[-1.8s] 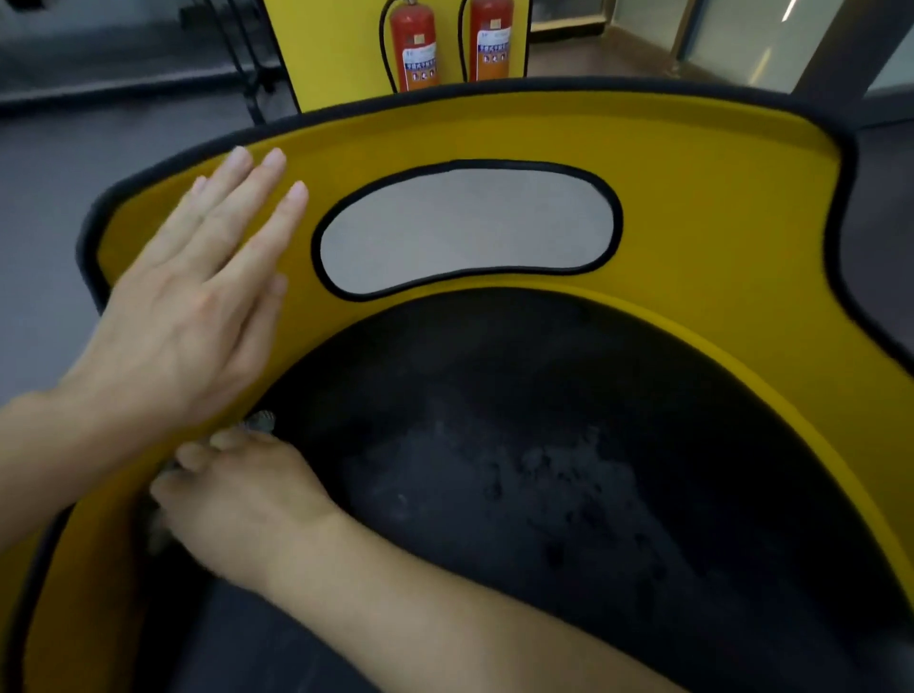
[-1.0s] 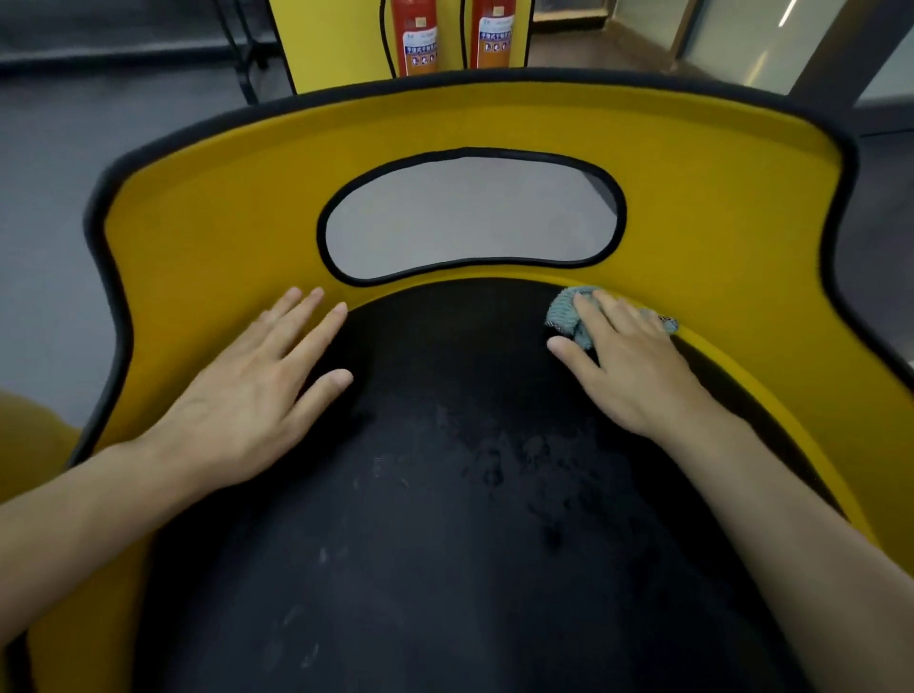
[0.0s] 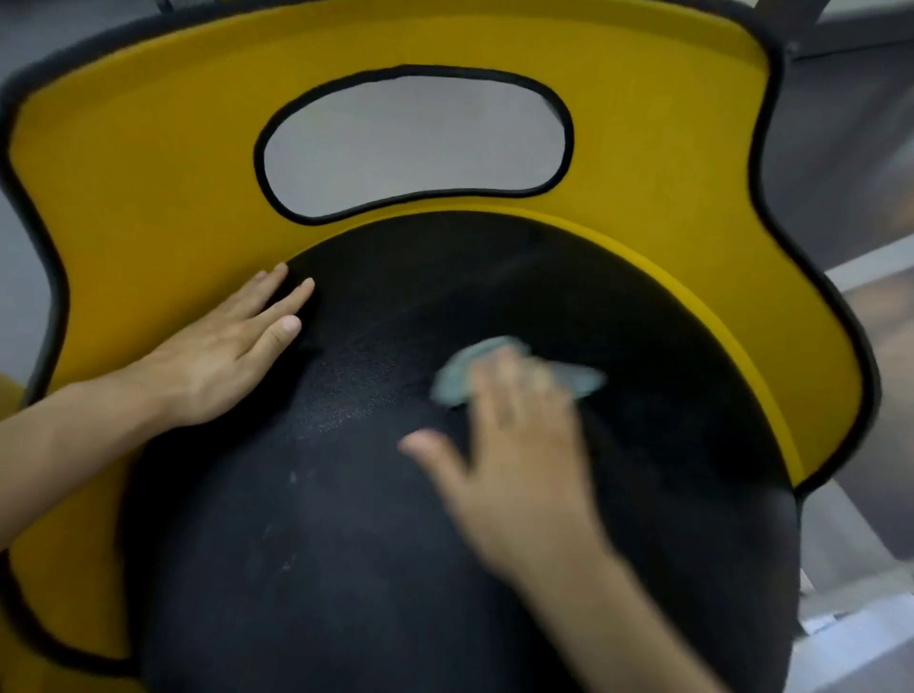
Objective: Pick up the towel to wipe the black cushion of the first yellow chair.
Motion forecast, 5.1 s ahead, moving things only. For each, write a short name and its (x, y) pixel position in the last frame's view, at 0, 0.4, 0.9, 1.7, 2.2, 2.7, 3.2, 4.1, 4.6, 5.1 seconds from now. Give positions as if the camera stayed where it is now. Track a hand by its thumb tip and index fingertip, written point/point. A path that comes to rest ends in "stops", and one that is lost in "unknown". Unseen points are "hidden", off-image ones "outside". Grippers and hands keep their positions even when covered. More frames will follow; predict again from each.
teal knitted towel: (493, 372) (410, 438) (296, 512) (414, 504) (496, 376) (490, 380) (473, 312) (439, 169) (458, 387) (464, 365)
left hand: (295, 320)/(316, 277) (299, 318)/(311, 280) (340, 363)/(345, 302) (422, 401)/(423, 334) (414, 402)/(401, 342) (452, 386)/(458, 380) (395, 230)/(426, 215) (367, 112)/(361, 120) (371, 471)/(375, 481) (396, 325)/(387, 291)
right hand: (416, 432)/(487, 371) (375, 532)/(417, 440) (212, 641)/(290, 510) (389, 591)/(392, 500) (502, 413)/(492, 368) (495, 380)/(511, 322) (495, 282)/(563, 271) (585, 141)/(550, 142) (562, 493)/(547, 491) (542, 337)/(554, 314)

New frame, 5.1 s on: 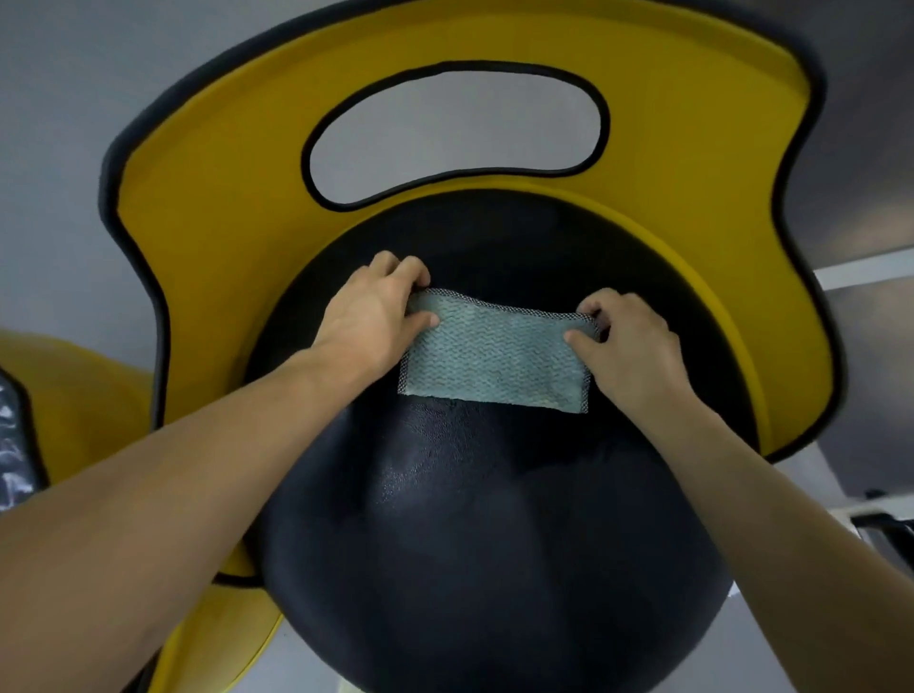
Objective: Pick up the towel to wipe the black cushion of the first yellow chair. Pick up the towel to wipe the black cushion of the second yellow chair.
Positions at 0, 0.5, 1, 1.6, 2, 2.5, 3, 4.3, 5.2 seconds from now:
teal knitted towel: (497, 353) (505, 347) (516, 382) (509, 387) (660, 363) hidden hidden hidden hidden
left hand: (437, 317)/(427, 283) (458, 300)/(439, 299) (488, 326)/(524, 317) (498, 344)/(497, 340) (643, 310)/(638, 314) unknown
right hand: (568, 330)/(578, 307) (544, 318)/(555, 299) (502, 350)/(502, 318) (538, 373)/(539, 356) (696, 366)/(685, 350) unknown

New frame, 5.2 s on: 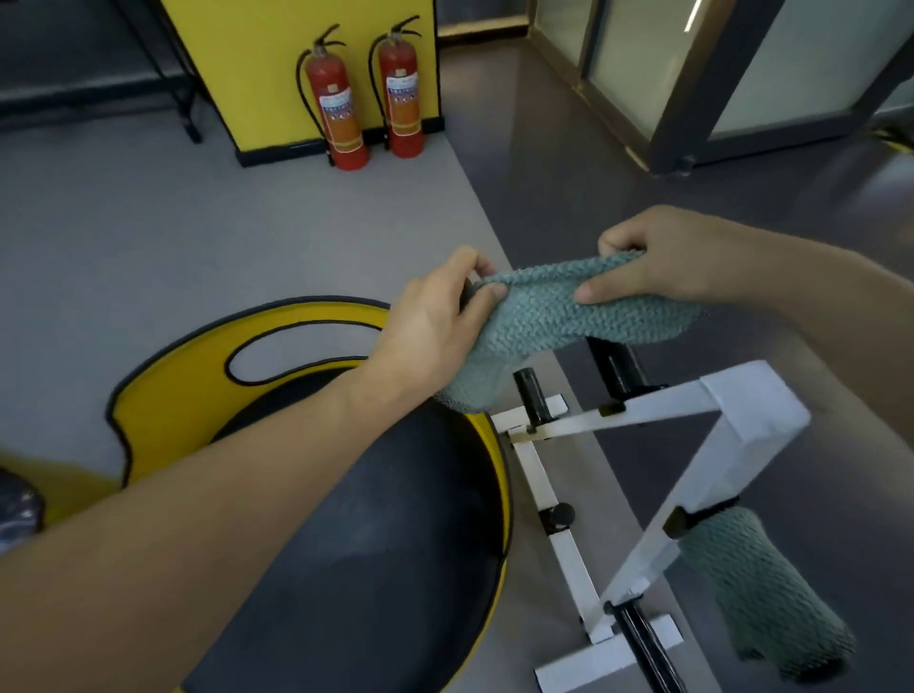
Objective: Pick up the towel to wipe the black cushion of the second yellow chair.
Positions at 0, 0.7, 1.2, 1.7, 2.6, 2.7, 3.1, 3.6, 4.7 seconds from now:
teal knitted towel: (550, 314) outside outside outside outside outside outside outside outside
left hand: (500, 279)/(492, 290) outside outside outside outside outside outside outside outside
right hand: (569, 295)/(628, 286) outside outside outside outside outside outside outside outside

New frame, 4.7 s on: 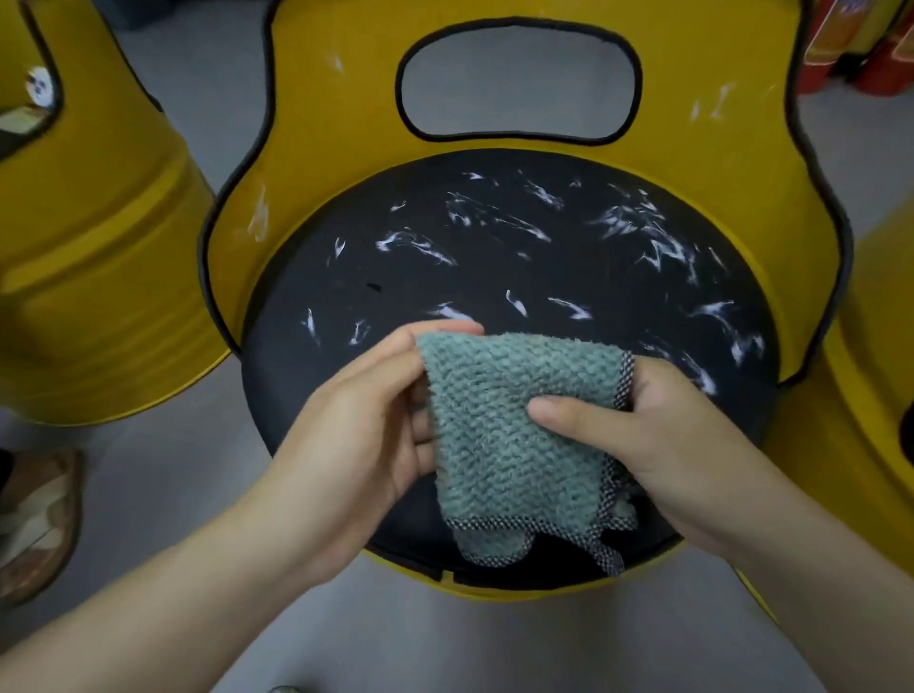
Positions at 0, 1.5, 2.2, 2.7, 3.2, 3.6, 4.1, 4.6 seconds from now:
teal knitted towel: (521, 436) (570, 490) (558, 434) (557, 419) (575, 441) (571, 416) (585, 418) (563, 357)
left hand: (449, 347)/(494, 340) (521, 513)/(466, 372) (504, 506)/(440, 389) (521, 502)/(462, 374) (542, 498)/(498, 366) (555, 490)/(496, 359) (559, 490)/(499, 357) (558, 488)/(508, 365)
right hand: (533, 407)/(509, 366) (530, 624)/(531, 509) (510, 517)/(537, 444) (559, 493)/(535, 425) (610, 538)/(554, 450) (591, 506)/(558, 432) (593, 510)/(570, 448) (574, 398)/(564, 328)

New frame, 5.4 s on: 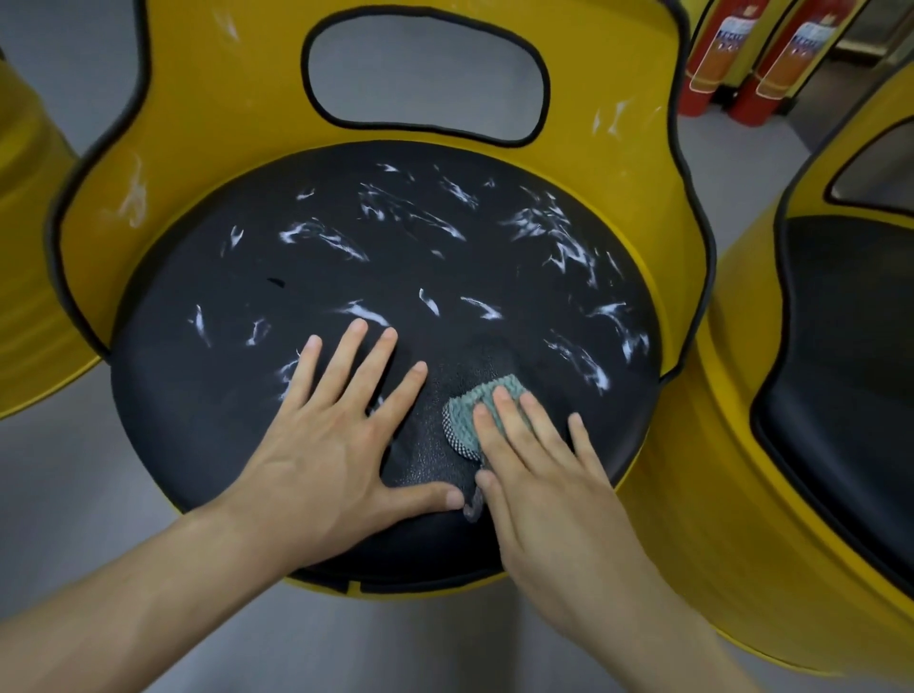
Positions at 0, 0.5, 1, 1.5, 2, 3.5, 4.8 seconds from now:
teal knitted towel: (486, 414) (485, 416) (474, 403) (472, 412) (470, 416) (417, 397) (381, 461)
left hand: (463, 488)/(417, 365) (465, 488)/(420, 359) (462, 493)/(419, 358) (463, 495)/(423, 349) (458, 491)/(410, 377) (358, 481)/(272, 361) (342, 499)/(254, 356)
right hand: (487, 469)/(481, 408) (489, 465)/(483, 415) (479, 456)/(482, 404) (477, 455)/(479, 416) (480, 465)/(483, 416) (413, 451)/(419, 390) (390, 507)/(390, 462)

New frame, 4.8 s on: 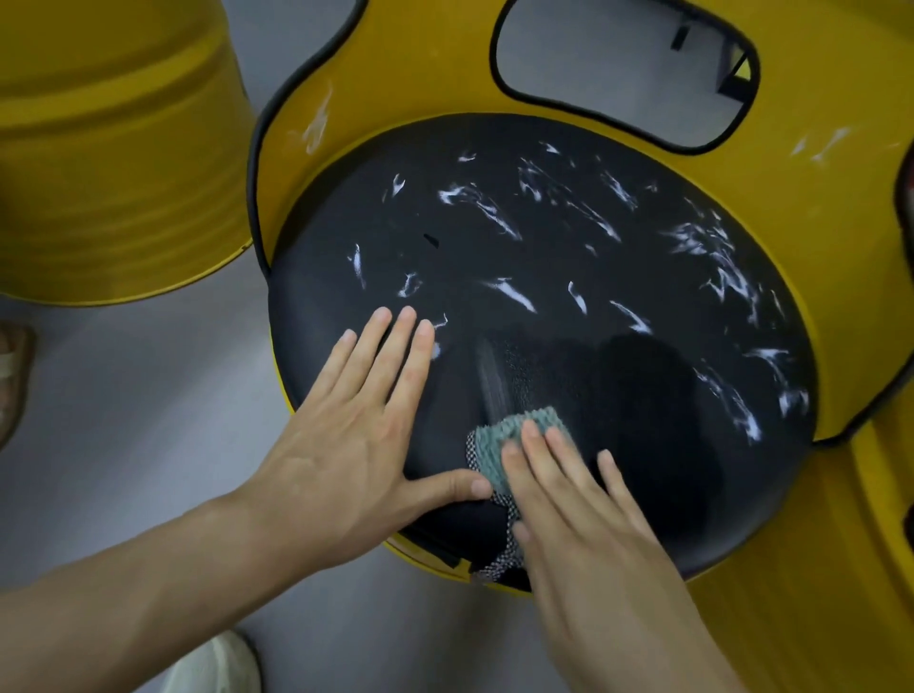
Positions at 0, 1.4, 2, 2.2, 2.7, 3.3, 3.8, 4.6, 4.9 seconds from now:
teal knitted towel: (514, 449) (483, 374) (482, 362) (481, 312) (474, 308) (473, 326) (487, 413) (480, 342) (493, 403)
left hand: (496, 480)/(422, 310) (477, 492)/(411, 318) stops
right hand: (528, 500)/(513, 450) (482, 426)/(479, 354) (484, 395)/(482, 351) (488, 355)/(481, 292) (484, 339)/(475, 277) (481, 362)/(472, 295) (500, 471)/(490, 419) (480, 373)/(476, 318) (511, 461)/(495, 397)

